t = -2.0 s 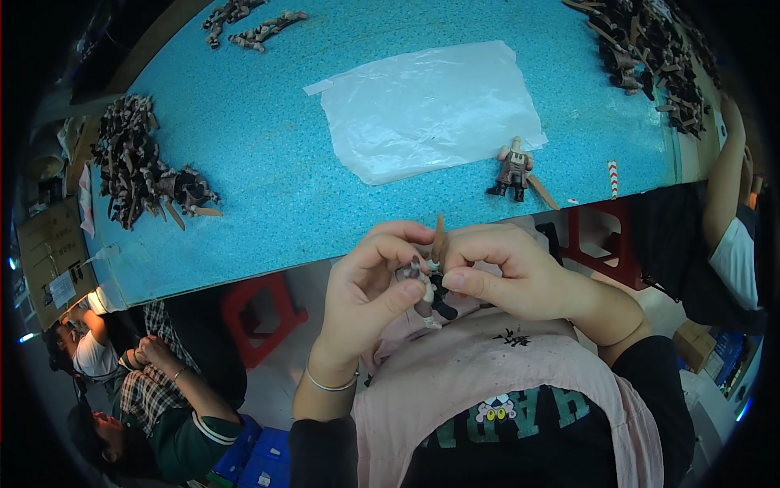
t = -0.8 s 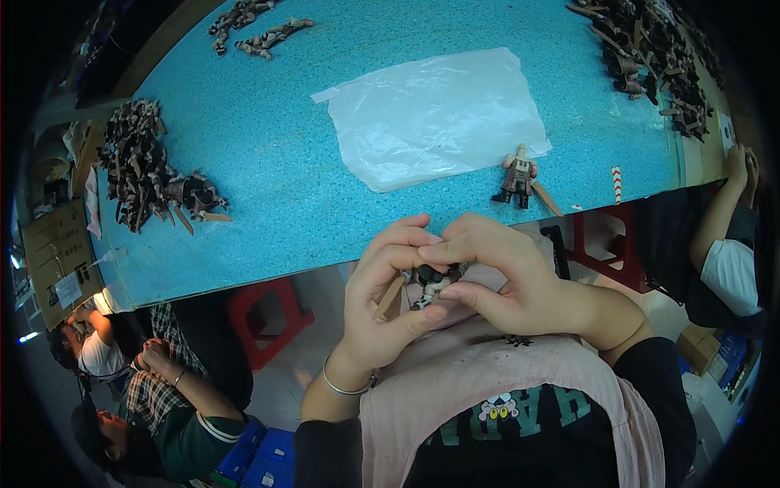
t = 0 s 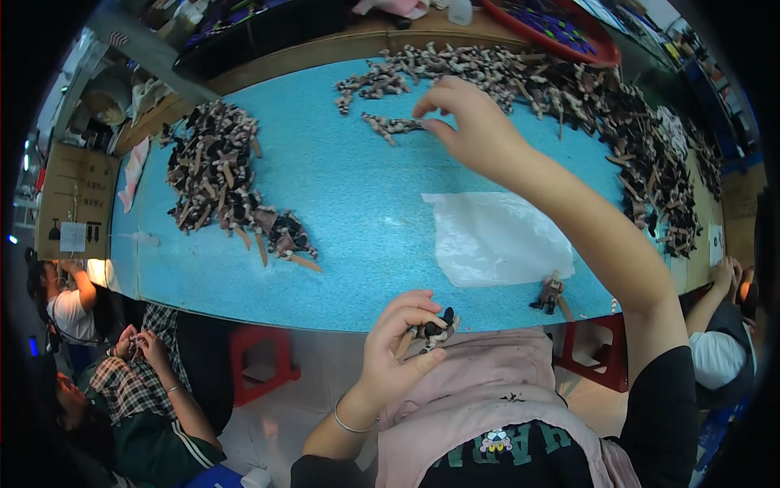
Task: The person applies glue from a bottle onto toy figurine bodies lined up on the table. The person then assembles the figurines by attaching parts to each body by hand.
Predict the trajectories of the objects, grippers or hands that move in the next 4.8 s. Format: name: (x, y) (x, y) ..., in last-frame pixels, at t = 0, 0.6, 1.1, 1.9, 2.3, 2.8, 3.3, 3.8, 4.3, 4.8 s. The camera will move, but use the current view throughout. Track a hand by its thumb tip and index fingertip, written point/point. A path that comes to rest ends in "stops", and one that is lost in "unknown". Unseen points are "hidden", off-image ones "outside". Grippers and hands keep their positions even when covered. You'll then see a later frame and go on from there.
toy figurine with sword and attached limbs: (433, 329) (375, 326) (347, 317) (255, 214) hidden hidden hidden hidden hidden hidden
brown figurine body with sword: (550, 294) (550, 294) (550, 294) (550, 294) (550, 294) (537, 308) (513, 337) (517, 336) (515, 332) (512, 350)
small beige figurine limb part: (405, 124) (422, 98) (520, 188) (508, 214) (555, 212) (566, 271) (509, 348) (509, 346) (508, 334) (492, 349)
left hand: (448, 355)/(438, 326) (396, 344)/(382, 315) (365, 334)/(348, 308) (266, 251)/(259, 229) (479, 320)/(494, 287) (515, 332)/(535, 288) (502, 363)/(506, 313) (502, 353)/(505, 315) (493, 341)/(492, 324) (486, 355)/(477, 340)
right hand: (432, 134)/(422, 124) (426, 100)/(417, 97) (517, 203)/(515, 189) (511, 221)/(508, 211) (558, 219)/(552, 214) (581, 273)/(563, 267) (520, 359)/(512, 339) (518, 359)/(515, 339) (524, 349)/(524, 317) (528, 339)/(520, 357)

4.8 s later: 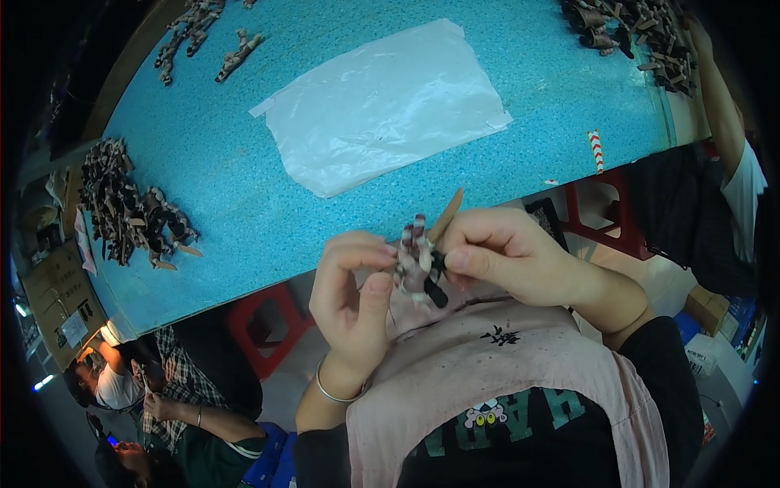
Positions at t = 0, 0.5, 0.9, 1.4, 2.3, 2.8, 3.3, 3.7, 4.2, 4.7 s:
brown figurine body with sword: (427, 271) (437, 287) (414, 269) (410, 274) (400, 283) (376, 260) (402, 285) (400, 275) (133, 225) hidden
small beige figurine limb part: (414, 266) (430, 286) (423, 281) (420, 289) (408, 299) (387, 270) (412, 300) (408, 290) (138, 215) hidden
left hand: (403, 279)/(385, 260) (436, 292)/(425, 259) (434, 302)/(392, 236) (447, 323)/(425, 261) (436, 330)/(408, 268) (296, 274)/(365, 241) (428, 343)/(405, 281) (433, 329)/(403, 273) (149, 218)/(128, 208) (173, 215)/(120, 220)
right hand: (450, 248)/(453, 272) (449, 291)/(462, 287) (439, 292)/(440, 258) (432, 295)/(391, 243) (419, 300)/(383, 269) (406, 305)/(384, 219) (419, 303)/(389, 264) (420, 297)/(391, 258) (417, 191)/(394, 156) (415, 193)/(399, 192)

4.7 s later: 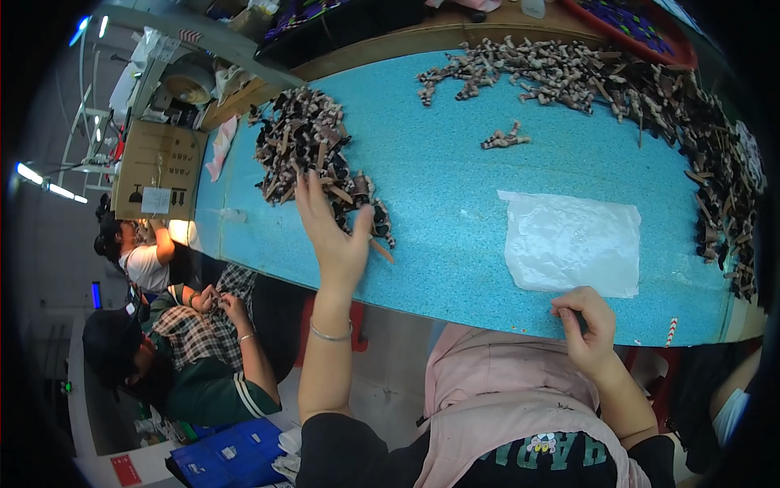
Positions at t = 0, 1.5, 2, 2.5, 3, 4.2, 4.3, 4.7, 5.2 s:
brown figurine body with sword: hidden (672, 288) (616, 296) (532, 303) (537, 314) hidden hidden hidden hidden
brown figurine body with sword: hidden (681, 300) (674, 301) (670, 310) (616, 337) (571, 317) stops
brown figurine body with sword: hidden (671, 256) (671, 256) (671, 256) (671, 256) (676, 257) (675, 258) (628, 298) (588, 313)
left hand: (368, 208)/(314, 174) (635, 301)/(671, 278) (645, 300)/(671, 282) (512, 308)/(515, 276) (510, 334)/(529, 288) (545, 336)/(568, 299) (545, 336)/(568, 299) (545, 337)/(568, 299) (551, 340)/(573, 299)
right hand: (562, 309)/(556, 305) (655, 311)/(691, 271) (659, 314)/(682, 279) (662, 318)/(677, 288) (597, 360)/(619, 337) (672, 263)/(681, 248) (668, 267)/(677, 251) (629, 316)/(638, 286) (640, 315)/(658, 278)

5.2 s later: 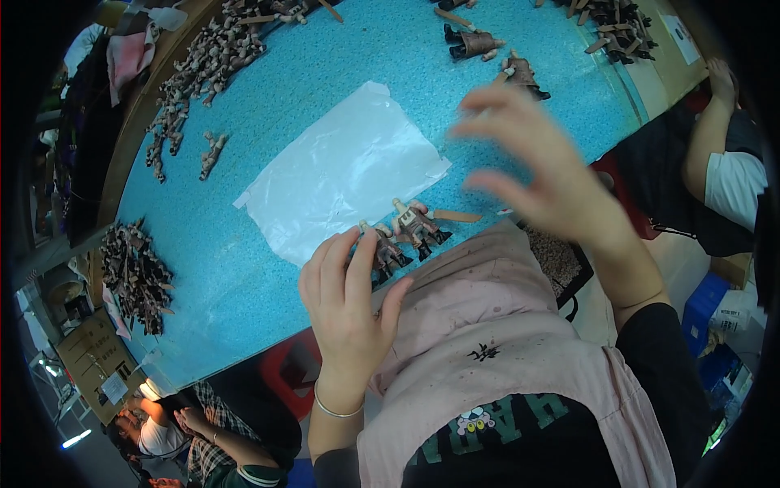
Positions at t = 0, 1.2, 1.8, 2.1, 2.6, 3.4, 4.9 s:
brown figurine body with sword: (523, 76) (523, 76) (468, 201) (470, 203) (474, 204) hidden (414, 239)
brown figurine body with sword: (473, 44) (473, 44) (502, 155) (493, 182) (495, 177) (504, 184) (446, 224)
brown figurine body with sword: (453, 4) (453, 4) (453, 4) (453, 4) outside (529, 158) (477, 206)
left hand: (402, 280)/(373, 234) (437, 261)/(415, 205) (462, 234)/(463, 179) (462, 232)/(465, 178) (469, 238)/(468, 180) (496, 218)/(498, 163) (424, 262)/(405, 202)
right hand: (485, 183)/(461, 128) (479, 78)/(485, 45) (509, 184)/(535, 154) (520, 212)/(537, 187) (440, 6)/outside (550, 176)/(548, 160) (476, 252)/(430, 193)

